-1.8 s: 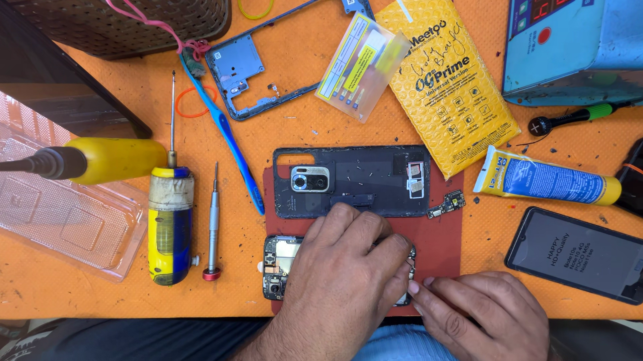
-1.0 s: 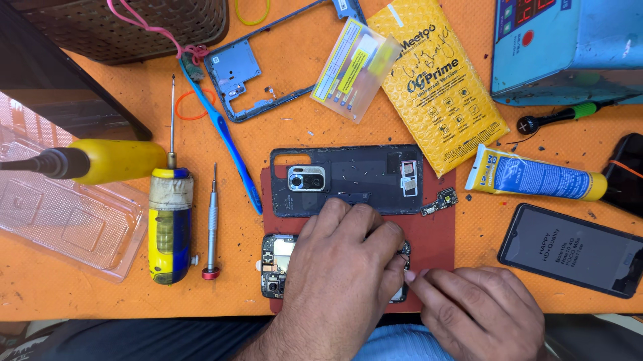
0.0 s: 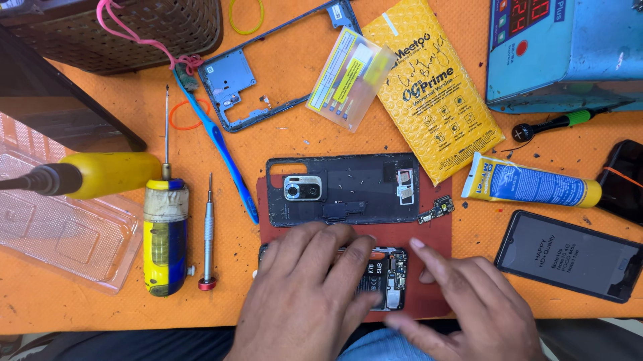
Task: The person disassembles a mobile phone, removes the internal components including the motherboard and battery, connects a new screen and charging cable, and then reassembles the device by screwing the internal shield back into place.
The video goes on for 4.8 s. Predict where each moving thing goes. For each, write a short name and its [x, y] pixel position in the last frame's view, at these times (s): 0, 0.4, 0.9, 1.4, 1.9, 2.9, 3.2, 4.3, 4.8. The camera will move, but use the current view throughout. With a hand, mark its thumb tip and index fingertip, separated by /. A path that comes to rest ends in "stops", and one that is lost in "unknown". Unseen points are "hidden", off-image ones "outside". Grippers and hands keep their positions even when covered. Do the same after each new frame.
opened smartphone with battery and new screen: [337, 277] [333, 277] [339, 290] [339, 295] [338, 300] [355, 301] [415, 351] outside outside
left hand: [373, 302]/[364, 245] [360, 319]/[353, 244] [356, 316]/[352, 261] [361, 311]/[355, 274] [356, 308]/[356, 279] [373, 317]/[355, 273] [403, 349]/[375, 310] [394, 350]/[382, 340] outside
right hand: [395, 320]/[419, 241] [392, 318]/[411, 243] [390, 325]/[410, 247] [407, 308]/[401, 274] [410, 307]/[405, 283] [414, 301]/[416, 261] [433, 334]/[417, 299] [434, 347]/[420, 317] [429, 346]/[426, 330]

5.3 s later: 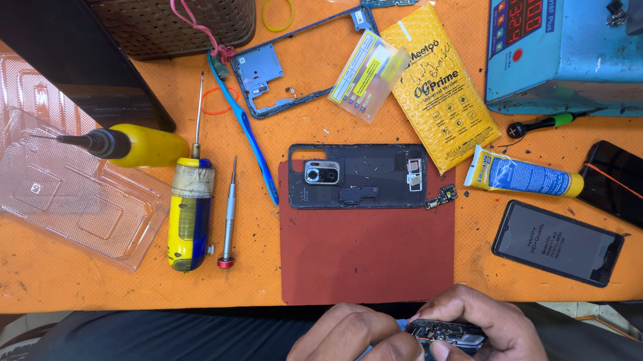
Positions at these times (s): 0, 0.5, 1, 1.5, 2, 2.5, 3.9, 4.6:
left hand: [419, 360]/[404, 350] [424, 352]/[407, 354] [426, 350]/[409, 352] [425, 350]/[408, 350] [427, 340]/[408, 346] [426, 338]/[406, 339] [409, 325]/[394, 318] [417, 331]/[416, 313]
right hand: [429, 339]/[430, 326] [430, 342]/[429, 328] [430, 344]/[430, 327] [435, 351]/[428, 332] [433, 348]/[428, 331] [431, 346]/[431, 328] [432, 331]/[428, 312] [434, 323]/[434, 316]

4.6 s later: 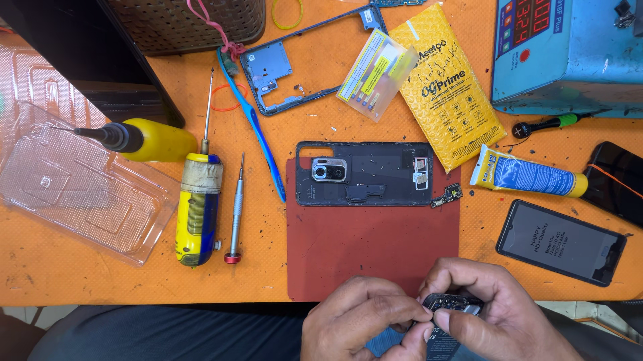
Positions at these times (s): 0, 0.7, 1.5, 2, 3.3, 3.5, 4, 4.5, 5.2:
opened smartphone with battery and new screen: [445, 336] [447, 336] [428, 330] [360, 295] [333, 258] stops
small black plastic shield: [366, 192] [366, 192] [366, 192] [366, 192] [371, 190] [365, 199] [368, 221] [358, 218] [378, 238]
left hand: [422, 327]/[421, 310] [423, 325]/[420, 313] [423, 332]/[403, 302] [345, 301]/[339, 266] [326, 255]/[326, 226] [327, 251]/[323, 222] [342, 247]/[348, 219] [333, 241]/[337, 218] [369, 257]/[355, 237]
right hand: [438, 321]/[437, 315] [438, 321]/[438, 319] [437, 304]/[434, 302] [423, 273]/[415, 256] [381, 202]/[382, 182] [384, 206]/[389, 193] [370, 237]/[370, 206] [381, 225]/[375, 213] [392, 246]/[386, 238]

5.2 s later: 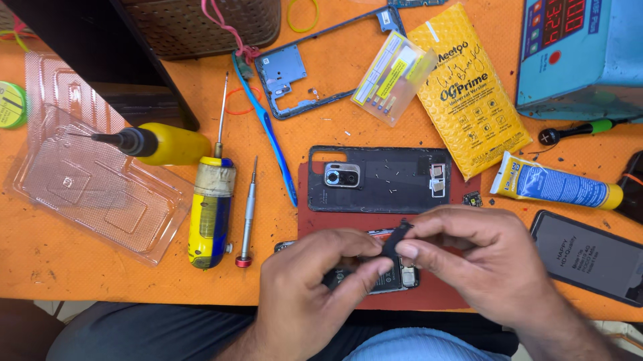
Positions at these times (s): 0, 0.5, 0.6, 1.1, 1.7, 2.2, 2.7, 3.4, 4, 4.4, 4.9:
small black plastic shield: [395, 245] [407, 258] [407, 259] [408, 258] [405, 259] [405, 262] [408, 268] [403, 267] stops
slim silver screwdriver with red cap: [249, 214] [249, 214] [249, 214] [249, 214] [249, 214] [249, 214] [249, 214] [249, 214] [247, 194] [245, 229] [321, 207]
left hand: [385, 265]/[372, 243] [402, 299]/[404, 266] [402, 297]/[406, 269] [396, 292]/[403, 264] [392, 289]/[399, 266] [389, 279]/[400, 266] [386, 288]/[396, 272] [382, 317]/[396, 290] [243, 232]/[236, 208] [240, 248]/[232, 233] [335, 215]/[302, 171]
right hand: [410, 253]/[403, 245] [432, 269]/[425, 248] [445, 263]/[445, 242] [427, 302]/[431, 281] [423, 297]/[423, 278] [417, 289]/[423, 277] [421, 293]/[417, 262] [417, 286]/[416, 276] [410, 284]/[410, 276] [407, 286]/[410, 276] [405, 286]/[410, 279]

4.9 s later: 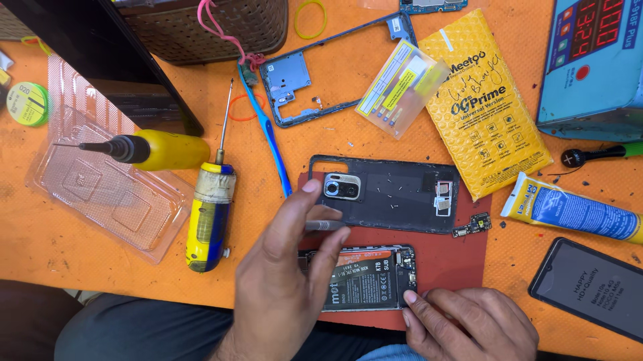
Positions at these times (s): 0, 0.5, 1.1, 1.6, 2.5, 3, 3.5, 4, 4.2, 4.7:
slim silver screwdriver with red cap: [321, 226] [354, 195] [359, 215] [358, 291] [388, 317] [412, 337] [410, 333] [407, 323] [424, 344] [422, 352]
left hand: [337, 233]/[302, 190] [378, 208]/[331, 158] [383, 223]/[338, 184] [392, 299]/[332, 259] [403, 311]/[397, 296] [414, 336]/[413, 300] [414, 340]/[406, 299] [425, 339]/[415, 307] [427, 325]/[426, 306] [400, 340]/[412, 318]
right hand: [408, 307]/[413, 300] [409, 305]/[414, 300] [410, 307]/[414, 299] [409, 307]/[413, 299] [411, 325]/[417, 298] [421, 330]/[419, 299] [425, 331]/[419, 295] [418, 317]/[423, 299] [422, 325]/[426, 301] [418, 314]/[424, 302]

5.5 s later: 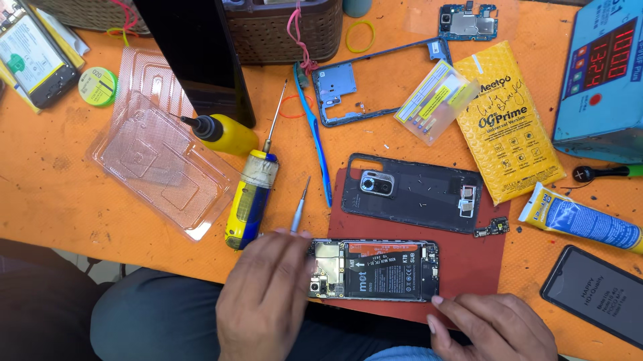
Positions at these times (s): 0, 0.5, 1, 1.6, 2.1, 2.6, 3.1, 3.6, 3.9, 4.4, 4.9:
opened smartphone with battery and new screen: [368, 270] [372, 279] [393, 301] outside [322, 255] [338, 260] [350, 269] [344, 266] stops
small black plastic shield: [428, 281] [429, 276] [443, 269] hidden hidden hidden hidden hidden hidden hidden hidden
slim silver screwdriver with red cap: [297, 219] [293, 272] stops
black braided charging cable: hidden hidden hidden outside outside outside outside [595, 353] [579, 340] [596, 337] [604, 331]
left hand: [312, 260]/[300, 236] [326, 316]/[338, 253] [334, 323]/[337, 304] [401, 341]/[417, 318] [353, 284]/[348, 250] [363, 287]/[362, 254] [386, 306]/[391, 276] [387, 311]/[382, 260] [372, 295]/[379, 262] [372, 288]/[381, 264] [370, 288]/[377, 262]
right hand: [433, 315]/[442, 302] [404, 323]/[410, 310] [421, 317]/[406, 301] outside/[448, 350] outside [501, 350]/[506, 330] outside [465, 345]/[459, 320] [461, 340]/[444, 319] outside/[453, 327] [437, 339]/[463, 359]

